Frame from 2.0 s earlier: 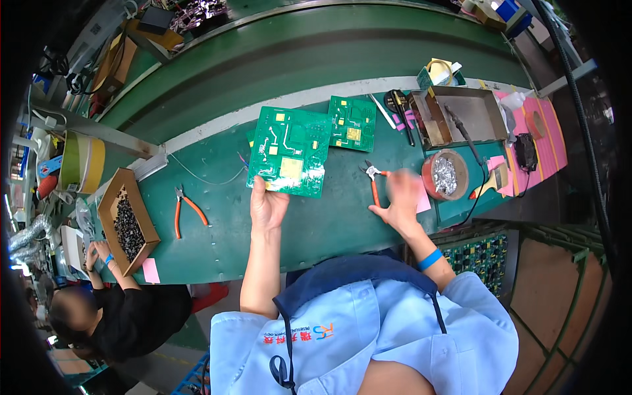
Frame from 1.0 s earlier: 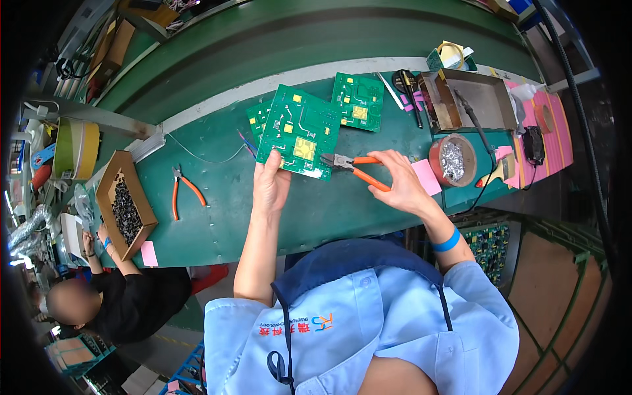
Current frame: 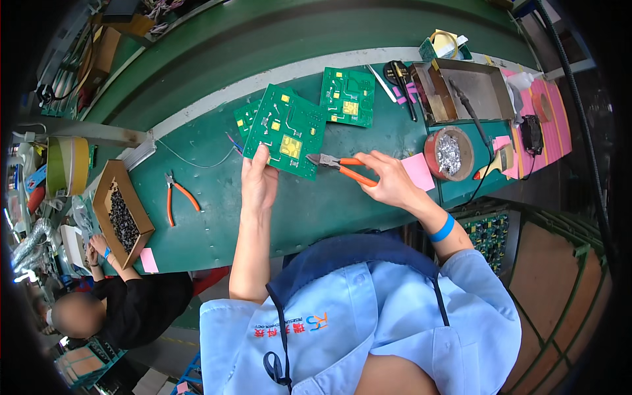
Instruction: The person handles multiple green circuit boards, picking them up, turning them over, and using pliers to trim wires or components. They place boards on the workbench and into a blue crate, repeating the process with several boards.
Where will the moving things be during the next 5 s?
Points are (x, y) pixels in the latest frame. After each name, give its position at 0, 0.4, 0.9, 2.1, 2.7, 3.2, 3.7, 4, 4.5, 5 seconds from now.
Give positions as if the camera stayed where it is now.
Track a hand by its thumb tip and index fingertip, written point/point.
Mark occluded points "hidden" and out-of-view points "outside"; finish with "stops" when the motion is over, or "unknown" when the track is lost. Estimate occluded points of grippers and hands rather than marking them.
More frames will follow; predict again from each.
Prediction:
green circuit board: (285, 131) (289, 130) (295, 131) (283, 134) (282, 141) (293, 165) (293, 171) (294, 173) stops
orange-handled cutting pliers: (342, 166) (344, 167) (346, 168) (417, 137) (378, 169) (371, 188) stops
left hand: (258, 145)/(265, 130) (264, 143)/(271, 129) (274, 146)/(277, 130) (244, 144)/(261, 129) (230, 150)/(257, 131) (229, 166)/(262, 146) (235, 166)/(267, 149) (231, 167)/(270, 151) (236, 164)/(272, 150) unknown
right hand: (365, 183)/(358, 156) (361, 185)/(360, 157) (367, 180)/(361, 158) (409, 146)/(401, 132) (380, 181)/(388, 158) (354, 148)/(337, 143) (345, 162)/(333, 154) (347, 167)/(337, 161) (349, 171)/(339, 165) (347, 173)/(337, 168)

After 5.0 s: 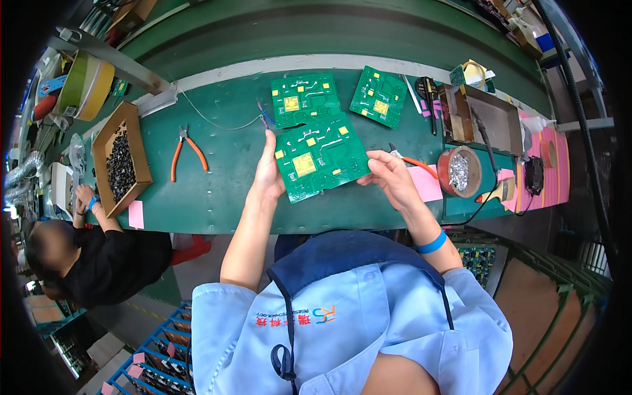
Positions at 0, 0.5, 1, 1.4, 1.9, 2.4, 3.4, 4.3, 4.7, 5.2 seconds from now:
green circuit board: (321, 156) (328, 155) (332, 152) (332, 151) (345, 155) (343, 145) (339, 151) (338, 150) (332, 154) (319, 170)
right hand: (371, 162)/(362, 156) (368, 166)/(359, 160) (370, 161)/(359, 159) (369, 162)/(357, 160) (368, 164)/(359, 158) (372, 146)/(355, 141) (374, 155)/(359, 147) (377, 154)/(363, 146) (367, 158)/(354, 152) (343, 176)/(334, 169)

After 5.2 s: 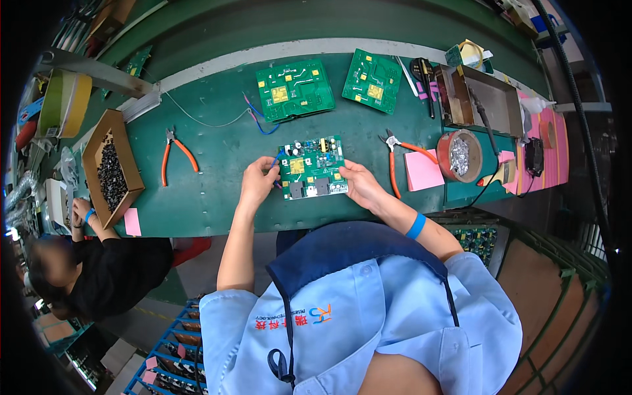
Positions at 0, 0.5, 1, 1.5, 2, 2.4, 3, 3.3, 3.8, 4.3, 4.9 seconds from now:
green circuit board: (312, 168) (317, 180) stops
green circuit board: (294, 90) (294, 90) (298, 86) (335, 113) (343, 115) (345, 123) (341, 132) (344, 127) (340, 128) stops
left hand: (277, 166)/(276, 162) (271, 112)/(262, 111) (274, 99)/(276, 104) (294, 134)/(302, 131) (281, 136)/(303, 146) (290, 131)/(315, 130) (294, 131)/(313, 126) (291, 124)/(309, 125) (287, 121)/(306, 125) (294, 128)/(306, 129) (295, 130)/(308, 131)
right hand: (339, 166)/(328, 159) (337, 186)/(335, 172) (352, 125)/(348, 116) (380, 99)/(363, 90) (387, 103)/(372, 88) (385, 110)/(371, 95) (380, 113)/(364, 100) (386, 111)/(369, 98) (382, 111)/(364, 100) (380, 112)/(362, 102) (380, 113)/(361, 104)

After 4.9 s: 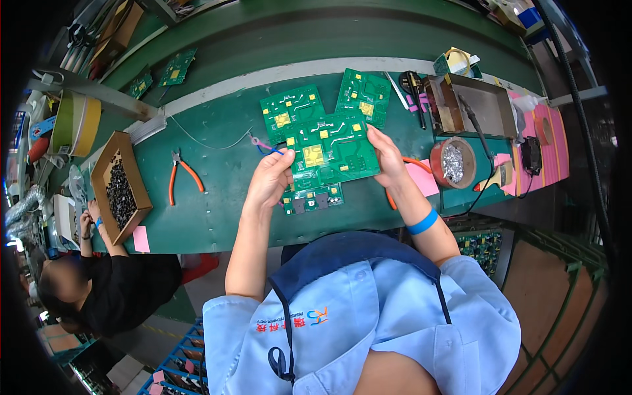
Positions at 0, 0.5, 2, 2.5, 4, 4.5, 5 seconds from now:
green circuit board: (332, 149) (309, 142) (300, 132) (301, 134) (310, 184) stops
orange-handled cutting pliers: (403, 171) (403, 171) (339, 176) (421, 139) (402, 160) stops
left hand: (291, 150)/(303, 150) (280, 151)/(289, 145) (284, 156)/(288, 153) (278, 156)/(281, 143) (282, 193)/(280, 188) (266, 173)/(257, 162) (271, 124)/(268, 119)
right hand: (370, 129)/(352, 122) (390, 182)/(405, 152) (359, 193)/(350, 167) (410, 148)/(416, 138) (340, 174)/(337, 161) (345, 163)/(345, 148) (330, 134)/(331, 125)

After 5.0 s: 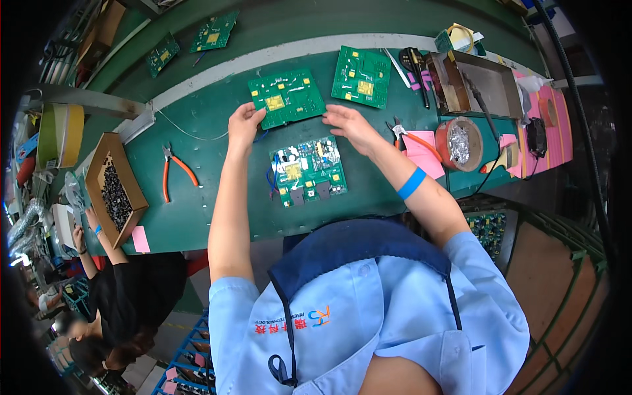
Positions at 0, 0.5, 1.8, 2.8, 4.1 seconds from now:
green circuit board: (286, 98) (281, 98) (286, 104) (277, 107) (283, 114)
orange-handled cutting pliers: (407, 139) (407, 139) (401, 139) (366, 149) (328, 151)
left hand: (264, 109)/(260, 104) (258, 130)/(258, 119) (255, 136)/(258, 124) (265, 142)/(266, 129) (280, 141)/(279, 130)
right hand: (328, 116)/(328, 106) (346, 113)/(334, 104) (394, 166)/(410, 133) (367, 167)/(360, 140) (344, 164)/(340, 140)

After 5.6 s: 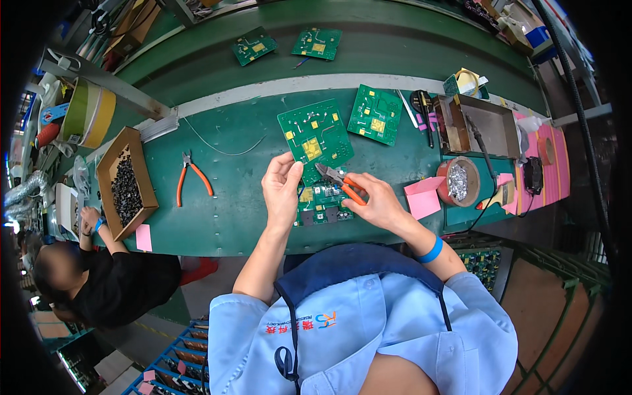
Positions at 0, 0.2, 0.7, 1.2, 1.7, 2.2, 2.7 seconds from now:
green circuit board: (315, 139) (314, 140) (305, 135) (310, 135) (310, 138) (344, 191) (336, 166)
orange-handled cutting pliers: (341, 182) (341, 184) (400, 177) (396, 188) (410, 199) stops
left hand: (299, 163)/(299, 153) (298, 162)/(297, 152) (272, 156)/(276, 148) (271, 159)/(277, 147) (273, 164)/(276, 152) (297, 203)/(306, 196) (263, 159)/(283, 154)
right hand: (348, 202)/(349, 177) (346, 205)/(343, 185) (397, 193)/(408, 173) (388, 200)/(399, 177) (384, 161)/(368, 157) (377, 145)/(353, 145) (371, 154)/(362, 136)

